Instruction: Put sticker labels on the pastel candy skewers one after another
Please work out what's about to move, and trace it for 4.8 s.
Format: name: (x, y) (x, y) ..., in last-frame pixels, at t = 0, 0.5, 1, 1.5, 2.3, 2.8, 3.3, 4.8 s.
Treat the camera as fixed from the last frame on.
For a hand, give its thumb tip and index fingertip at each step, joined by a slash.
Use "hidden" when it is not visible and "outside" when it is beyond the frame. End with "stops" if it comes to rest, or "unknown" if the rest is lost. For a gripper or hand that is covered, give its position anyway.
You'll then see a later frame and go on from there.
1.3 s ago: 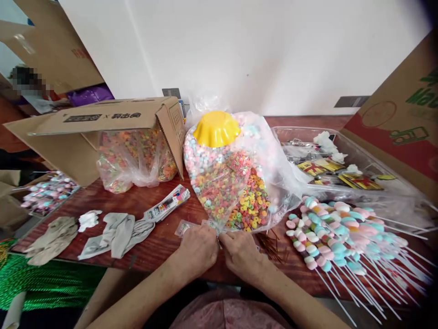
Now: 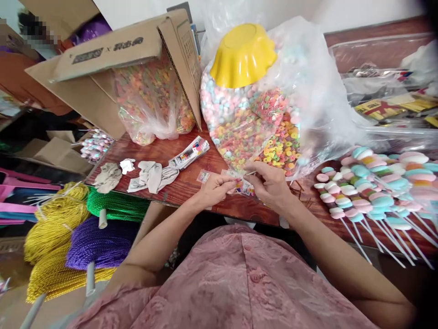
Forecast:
wrapped pastel candy skewer: (237, 184) (229, 197) (231, 195) (236, 187) (218, 222) (240, 203) (228, 217) (260, 176)
left hand: (240, 182)/(236, 191) (239, 182)/(236, 192) (236, 180)/(235, 193) (240, 189)/(240, 197) (240, 215)/(230, 222) (241, 208)/(237, 218) (243, 209)/(236, 217) (269, 173)/(269, 175)
right hand: (250, 176)/(246, 173) (247, 189)/(236, 191) (250, 179)/(253, 173) (242, 185)/(242, 189) (243, 213)/(235, 208) (246, 202)/(245, 205) (277, 218)/(267, 210) (280, 176)/(282, 183)

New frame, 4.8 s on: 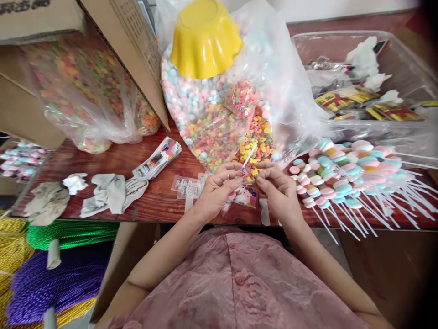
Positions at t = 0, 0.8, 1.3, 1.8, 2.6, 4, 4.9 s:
wrapped pastel candy skewer: (237, 183) (212, 198) (203, 209) (206, 218) (204, 210) (214, 208) (211, 251)
gold twist tie: hidden hidden hidden hidden (217, 200) (217, 196) (228, 236)
left hand: (246, 180)/(245, 180) (218, 181)/(216, 181) (211, 195)/(211, 197) (217, 203)/(217, 204) (212, 195)/(213, 199) (223, 196)/(219, 208) (232, 263)/(225, 258)
right hand: (257, 179)/(259, 186) (238, 187)/(239, 192) (259, 205)/(249, 205) (244, 203)/(241, 206) (217, 205)/(225, 210) (223, 203)/(227, 200) (238, 246)/(226, 252)

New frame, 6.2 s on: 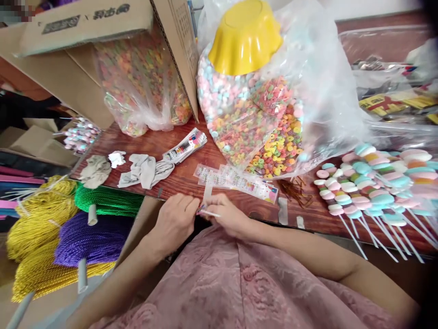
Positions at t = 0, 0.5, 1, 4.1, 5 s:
pastel marshmallow candy skewer: hidden hidden (336, 196) hidden (270, 196)
clear printed label sleeve: hidden (248, 185) (253, 179) (237, 183) (236, 184)
left hand: (195, 211)/(197, 215) (208, 188)/(211, 188) (249, 190)/(250, 192) (246, 193)/(241, 193) (252, 200)/(255, 188)
right hand: (198, 210)/(202, 220) (227, 210)/(221, 212) (365, 203)/(357, 197) unknown

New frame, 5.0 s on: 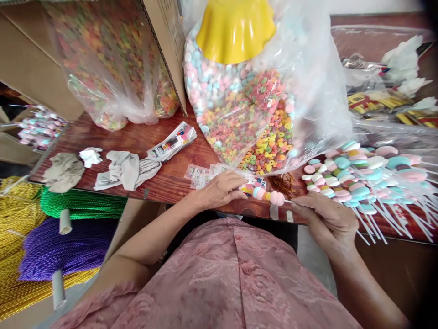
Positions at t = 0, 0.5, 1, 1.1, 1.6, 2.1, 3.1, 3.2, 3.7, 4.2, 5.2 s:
pastel marshmallow candy skewer: (264, 195) (256, 191) (251, 195) (252, 198) (261, 145) (240, 140) (213, 158) (214, 159) (220, 159) (218, 162) (228, 159)
clear printed label sleeve: (231, 184) (231, 184) (233, 188) (234, 190) (229, 112) (204, 117) (192, 132) (192, 133) (196, 130) (196, 136) (206, 134)
left hand: (247, 199)/(249, 186) (244, 206)/(251, 182) (236, 197)/(255, 175) (238, 199)/(256, 178) (246, 140)/(193, 60) (210, 89)/(216, 116) (191, 113)/(206, 127) (188, 114)/(206, 129) (187, 118)/(207, 135) (200, 123)/(212, 139) (229, 129)/(220, 148)
right hand: (295, 206)/(291, 205) (284, 198)/(280, 200) (273, 197)/(277, 207) (273, 197)/(269, 202) (276, 168)/(266, 171) (264, 160)/(259, 153) (235, 183)/(229, 179) (235, 183)/(229, 179) (238, 174)/(242, 190) (235, 184)/(229, 187) (235, 169)/(241, 165)

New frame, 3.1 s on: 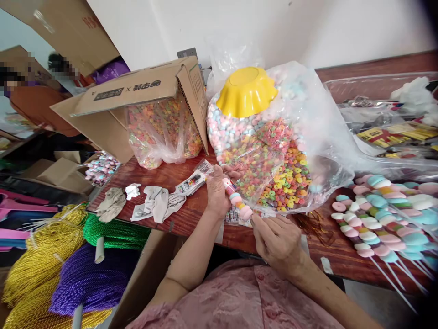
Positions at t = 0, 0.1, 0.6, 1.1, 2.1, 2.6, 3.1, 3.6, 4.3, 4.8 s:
pastel marshmallow candy skewer: (235, 197) (235, 199) (241, 198) (239, 200) (248, 198) (241, 197) (242, 203) (240, 200) (235, 201) (234, 200)
clear printed label sleeve: (216, 175) (217, 177) (220, 174) (219, 177) (228, 177) (219, 181) (225, 185) (226, 188) stops
left hand: (216, 163)/(227, 171) (215, 164)/(227, 172) (213, 165)/(228, 176) (223, 169)/(233, 180) (247, 174)/(240, 189) (228, 170)/(235, 187) (230, 176)/(242, 193) (224, 172)/(232, 187) (223, 175)/(232, 188) (229, 177)/(235, 191)
right hand: (256, 222)/(250, 218) (257, 222)/(251, 218) (258, 213)/(264, 230) (256, 222)/(250, 225) (256, 207)/(261, 204) (257, 211)/(255, 218) (251, 211)/(252, 226) (263, 216)/(254, 214) (245, 214)/(246, 224) (248, 216)/(245, 220)

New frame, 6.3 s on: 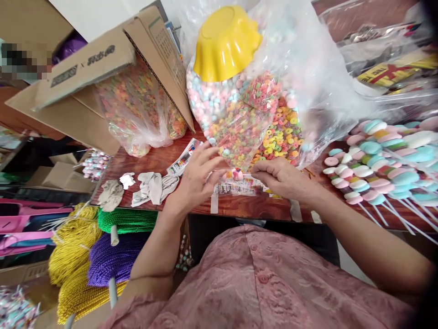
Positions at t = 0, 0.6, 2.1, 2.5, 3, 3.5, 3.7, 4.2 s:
pastel marshmallow candy skewer: (233, 175) (238, 177) (218, 187) (221, 183) (217, 189) (221, 191) (221, 191) (231, 195)
clear printed label sleeve: (227, 174) (237, 179) (216, 188) (219, 185) (216, 192) (221, 191) (221, 191) (231, 195)
left hand: (228, 177)/(230, 169) (234, 185)/(232, 186) (217, 189)/(200, 176) (220, 187)/(209, 169) (216, 188)/(206, 176) (233, 201)/(230, 186) (231, 197)/(232, 190) (229, 188)/(234, 196)
right hand: (257, 176)/(258, 184) (249, 182)/(249, 183) (228, 177)/(219, 166) (234, 189)/(224, 187) (228, 190)/(224, 195) (235, 190)/(234, 196) (248, 177)/(246, 174) (234, 197)/(234, 189)

